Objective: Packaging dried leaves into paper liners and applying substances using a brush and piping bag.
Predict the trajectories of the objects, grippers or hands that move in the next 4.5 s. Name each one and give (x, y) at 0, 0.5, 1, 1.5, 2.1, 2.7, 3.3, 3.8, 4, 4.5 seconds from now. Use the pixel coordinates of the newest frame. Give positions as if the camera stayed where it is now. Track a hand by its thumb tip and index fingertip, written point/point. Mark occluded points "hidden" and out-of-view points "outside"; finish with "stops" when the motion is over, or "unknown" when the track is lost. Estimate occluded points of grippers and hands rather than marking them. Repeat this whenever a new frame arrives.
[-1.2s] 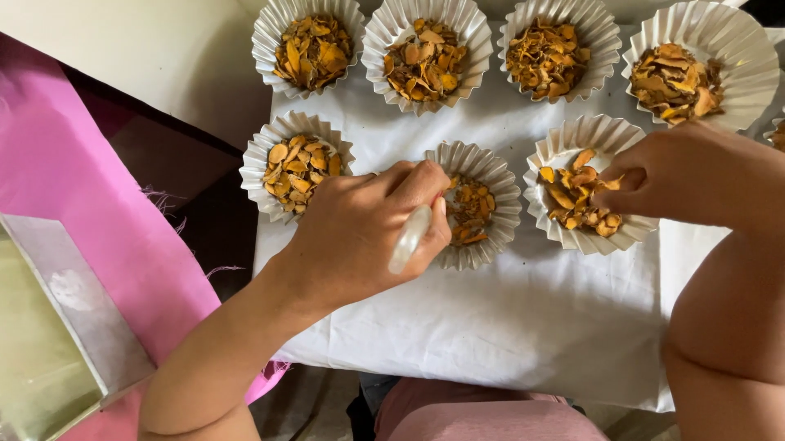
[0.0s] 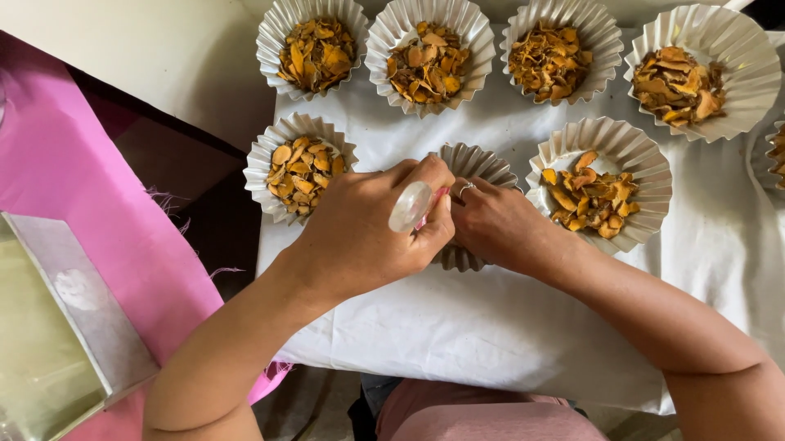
red silicone brush with clear handle: (417, 207) (390, 201) (394, 197) (397, 168) (329, 184) (326, 198) (343, 233) (375, 281) (371, 265) (368, 260)
pinch of dried orange slices: hidden hidden (469, 180) (502, 158) hidden hidden hidden hidden hidden hidden
left hand: (437, 194)/(436, 193) (450, 198)/(450, 188) (447, 198)/(446, 190) (431, 185)/(430, 179) (413, 181)/(422, 150) (374, 185)/(381, 168) (392, 217)/(395, 184) (411, 259)/(425, 242) (412, 239)/(424, 224) (412, 235)/(419, 216)
right hand: (464, 212)/(463, 224) (462, 202)/(456, 198) (468, 189)/(456, 183) (509, 175)/(501, 169) (582, 162)/(572, 150) (444, 236)/(449, 217) (459, 206)/(456, 194) (462, 186)/(460, 177) (469, 191)/(467, 182) (576, 183)/(584, 165)

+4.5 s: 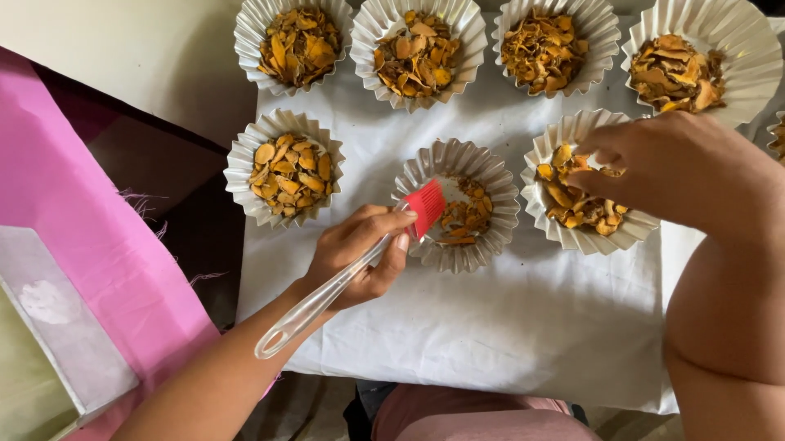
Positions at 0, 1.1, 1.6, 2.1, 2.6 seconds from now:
left hand: (403, 238)/(411, 219) (395, 223)/(402, 205) (394, 224)/(403, 207) (393, 224)/(403, 207) (392, 233)/(402, 225)
right hand: (574, 180)/(582, 160) (429, 216)/(443, 208) (450, 208)/(448, 203) (450, 214)/(449, 205) (460, 194)/(456, 189)

